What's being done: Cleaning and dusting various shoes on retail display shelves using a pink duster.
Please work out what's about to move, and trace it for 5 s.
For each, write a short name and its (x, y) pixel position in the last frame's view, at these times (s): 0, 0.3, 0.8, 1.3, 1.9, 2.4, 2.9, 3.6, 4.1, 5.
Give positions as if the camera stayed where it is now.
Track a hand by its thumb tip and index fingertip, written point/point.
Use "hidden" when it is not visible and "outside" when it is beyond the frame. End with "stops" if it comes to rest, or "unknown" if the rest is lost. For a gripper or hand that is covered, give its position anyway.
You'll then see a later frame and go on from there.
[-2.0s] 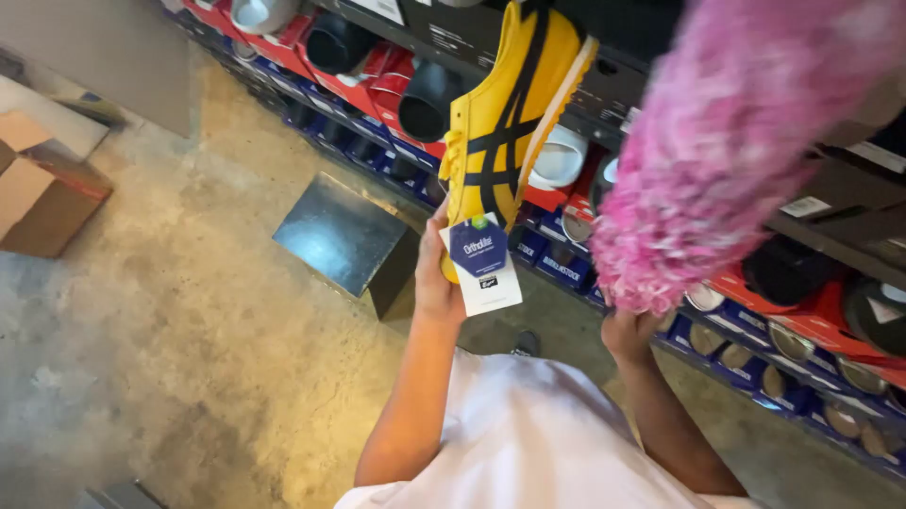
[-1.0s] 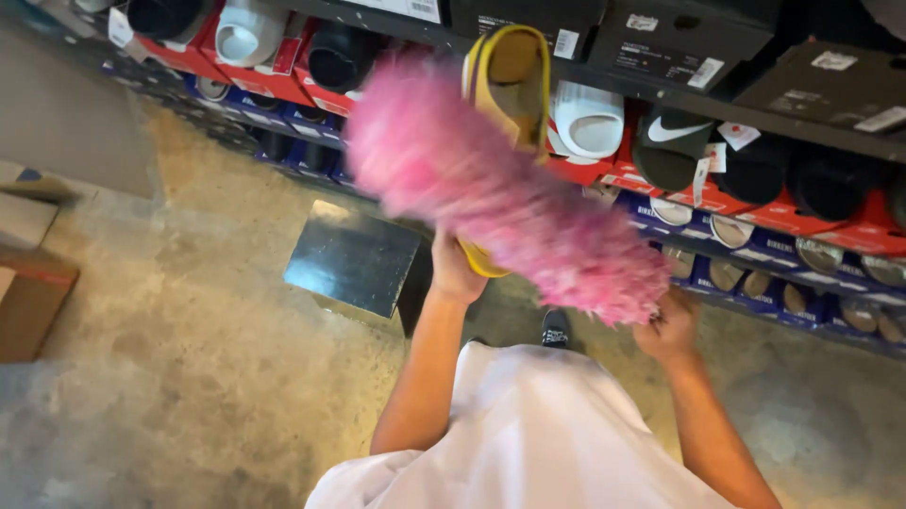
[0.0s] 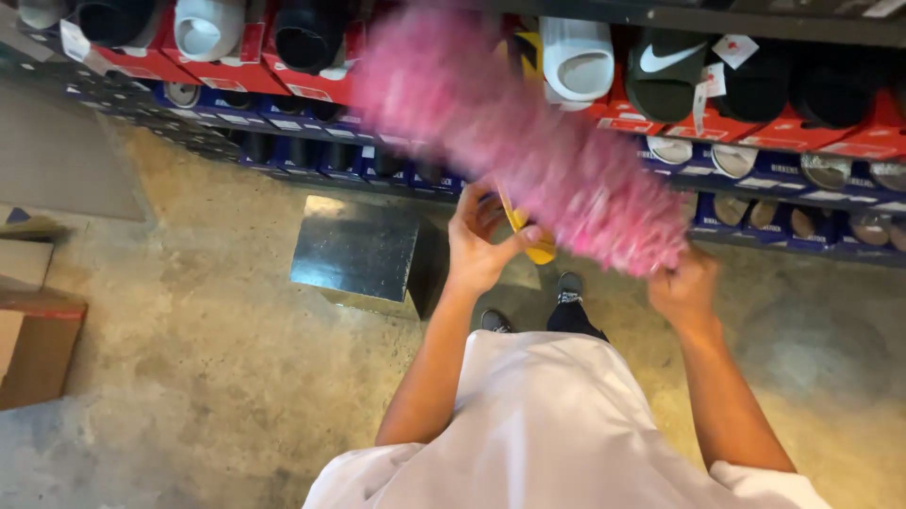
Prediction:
yellow sneaker with black stripes: (518, 177) (521, 156) (560, 246) (515, 116) (580, 194) (611, 175) (599, 152) (630, 37) (559, 218) (621, 83)
fluffy pink duster: (521, 153) (613, 125) (553, 149) (514, 235) (575, 122) (650, 81) (735, 55) (566, 182) (647, 159) (534, 194)
left hand: (524, 238)/(496, 199) (548, 234)/(509, 186) (530, 249)/(535, 201) (512, 229)/(524, 200) (525, 203)/(561, 166) (550, 210)/(586, 172) (530, 207)/(567, 170) (540, 171)/(579, 159) (547, 188)/(579, 184) (538, 170)/(574, 161)
right hand: (664, 255)/(660, 253) (671, 251)/(672, 238) (700, 222)/(700, 207) (669, 258)/(682, 245) (725, 216)/(714, 203) (751, 203)/(740, 194) (734, 210)/(730, 201) (661, 298)/(681, 281) (647, 316)/(665, 307) (695, 254)/(694, 241)

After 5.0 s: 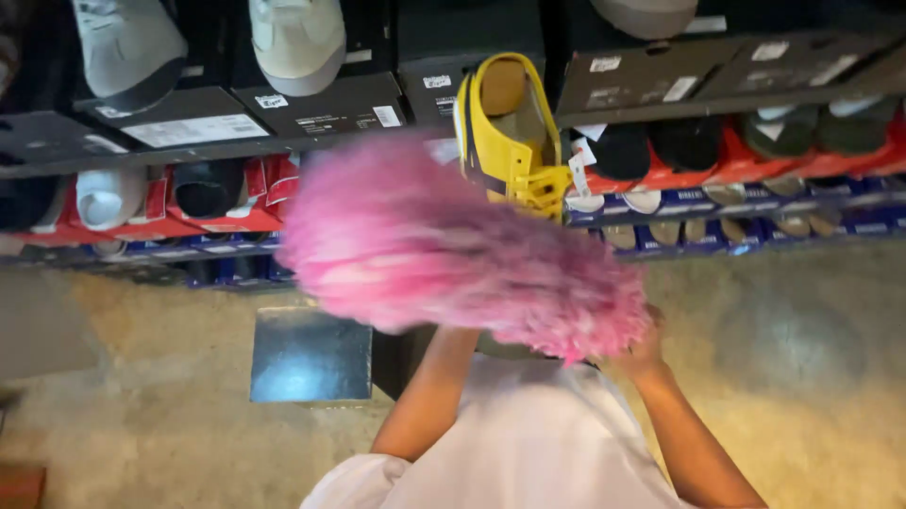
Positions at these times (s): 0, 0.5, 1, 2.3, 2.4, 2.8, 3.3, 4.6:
yellow sneaker with black stripes: (512, 156) (524, 160) (522, 152) outside outside outside outside outside
fluffy pink duster: (467, 262) (482, 243) (757, 136) (729, 67) (730, 59) (740, 30) (841, 160) (886, 88)
cream sneaker with green stripes: (644, 14) (644, 14) (644, 14) (644, 14) (644, 14) (644, 14) (644, 14) (696, 77)
left hand: (462, 244)/(496, 224) (471, 251)/(497, 224) (483, 244)/(492, 179) (486, 71)/(431, 29) (483, 64)/(426, 26) (496, 52)/(436, 24) (656, 60)/(612, 15) (691, 198)/(632, 116)
right hand: (628, 289)/(625, 274) (622, 268)/(626, 257) (653, 221)/(615, 214) (521, 98)/(553, 111) (521, 89)/(562, 97) (523, 71)/(563, 79) (656, 147)/(682, 163) (700, 169)/(717, 155)

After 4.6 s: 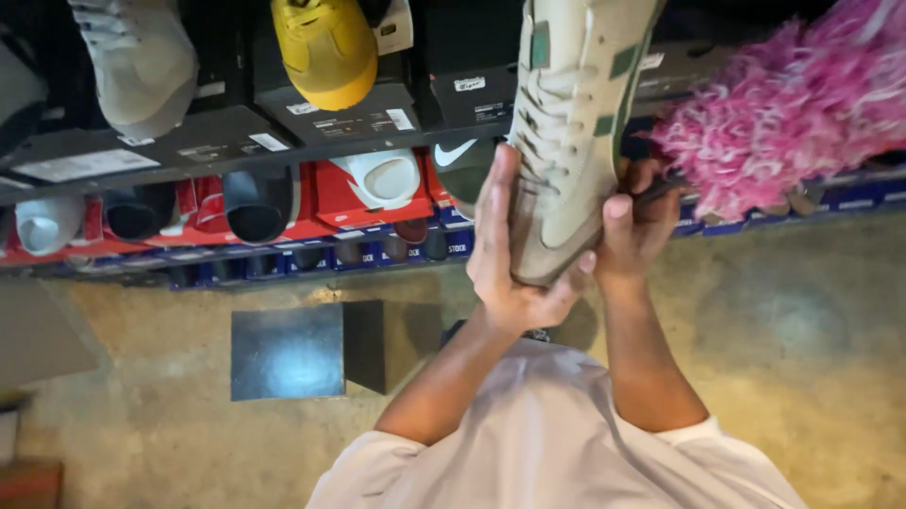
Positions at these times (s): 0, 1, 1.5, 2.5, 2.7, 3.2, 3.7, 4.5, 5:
fluffy pink duster: (793, 120) (590, 299) (625, 313) (749, 505) (643, 466) (643, 428) (707, 430) (738, 446) (717, 435)
cream sneaker with green stripes: (573, 127) (649, 305) (704, 382) (656, 484) (759, 493) (746, 415) (621, 391) (619, 382) (612, 389)
left hand: (581, 248)/(492, 180) (524, 376)/(558, 303) (555, 388)/(584, 358) (650, 467)/(682, 464) (657, 450)/(689, 465) (628, 409)/(660, 422) (601, 381)/(627, 395) (567, 404)/(625, 367) (592, 395)/(633, 382)
right hand: (613, 205)/(638, 185) (572, 477)/(577, 456) (597, 491)/(594, 490) outside outside outside outside outside outside

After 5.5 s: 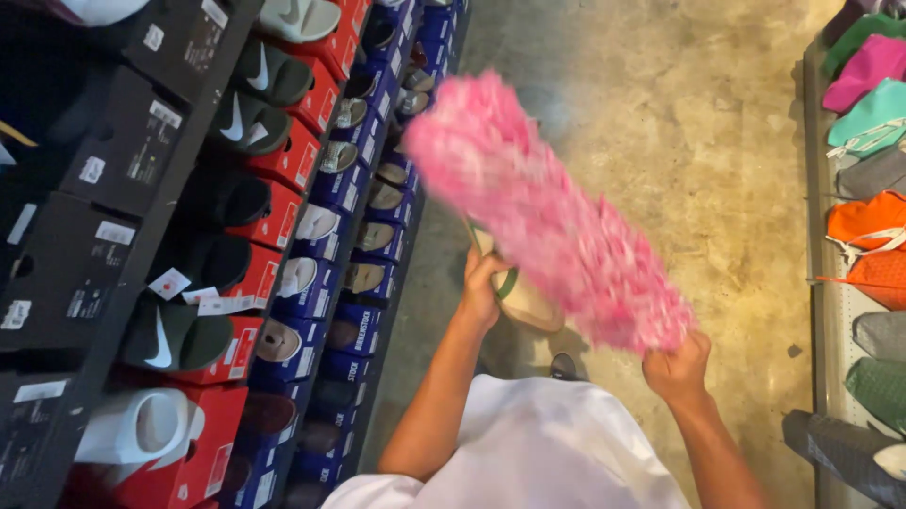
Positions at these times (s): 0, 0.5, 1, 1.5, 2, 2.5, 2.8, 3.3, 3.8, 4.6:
fluffy pink duster: (545, 223) (500, 307) (560, 206) (555, 202) (556, 237) (603, 180) (554, 244) (535, 216) (558, 192) (648, 143)
cream sneaker with green stripes: (518, 280) (509, 208) (537, 267) (533, 273) (557, 170) (554, 248) (545, 164) (572, 165) (556, 194) (535, 224)
left hand: (499, 262)/(501, 237) (482, 232)/(494, 219) (492, 213)/(510, 199) (492, 218)/(511, 206) (504, 214)/(538, 218) (516, 207)/(559, 203) (500, 198)/(553, 196) (517, 207)/(558, 206) (500, 191)/(554, 200) (492, 206)/(544, 206)
right hand: (655, 336)/(642, 320) (634, 344)/(636, 330) (661, 304)/(651, 297) (662, 318)/(649, 312) (671, 311)/(664, 299) (695, 298)/(692, 298) (668, 325)/(659, 319) (645, 340)/(631, 320) (669, 313)/(660, 305) (687, 294)/(673, 286)

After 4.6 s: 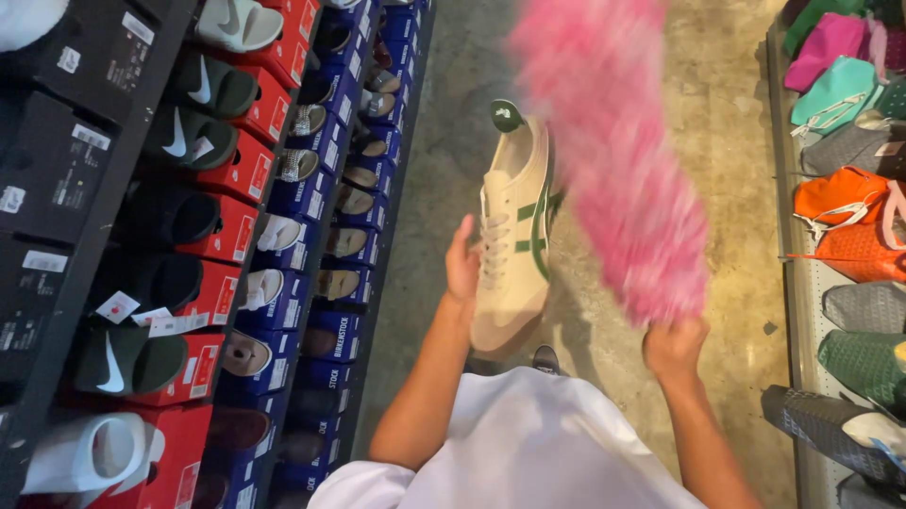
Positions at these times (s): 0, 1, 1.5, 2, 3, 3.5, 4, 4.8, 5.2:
fluffy pink duster: (620, 156) (521, 245) (565, 193) (509, 263) (632, 176) (619, 181) (609, 186) (658, 174) (618, 176)
cream sneaker with green stripes: (512, 238) (500, 167) (503, 225) (522, 173) (554, 222) (541, 236) (541, 252) (529, 214) (497, 218)
left hand: (469, 220)/(521, 219) (517, 236)/(502, 203) (518, 233)/(497, 193) (484, 219)/(511, 217) (548, 248)/(537, 215) (501, 204)/(543, 203) (509, 217)/(551, 215) (503, 223)/(514, 204) (459, 218)/(524, 206)
right hand: (664, 303)/(651, 296) (643, 315)/(650, 321) (653, 313)/(651, 317) (655, 347)/(650, 345) (684, 313)/(687, 329) (688, 320)/(680, 321) (699, 315)/(694, 305) (699, 298)/(693, 279) (662, 295)/(661, 264)

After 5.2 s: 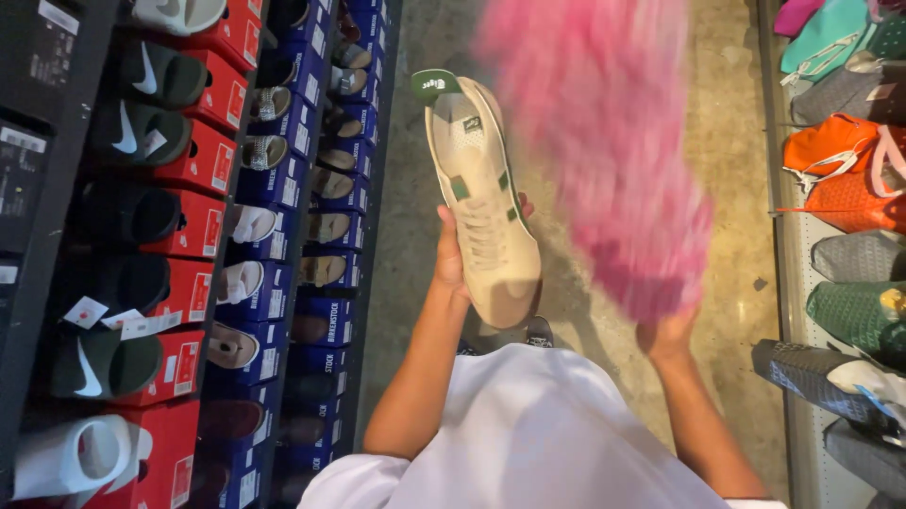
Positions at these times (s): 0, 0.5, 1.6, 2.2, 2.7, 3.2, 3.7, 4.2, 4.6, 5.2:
fluffy pink duster: (609, 156) (581, 155) (379, 157) (197, 136) (55, 92) outside outside outside (25, 118) (92, 1)
cream sneaker with green stripes: (481, 205) (496, 260) (312, 258) (117, 298) outside outside outside outside outside outside
left hand: (441, 206)/(510, 191) (453, 232)/(507, 227) (267, 325)/(271, 259) (126, 367)/(20, 345) (14, 303)/outside outside outside outside outside outside
right hand: (653, 281)/(653, 249) (653, 275)/(642, 263) (449, 298)/(428, 284) (189, 315)/(199, 287) (81, 284)/(58, 238) outside outside outside outside (88, 147)/(42, 112)

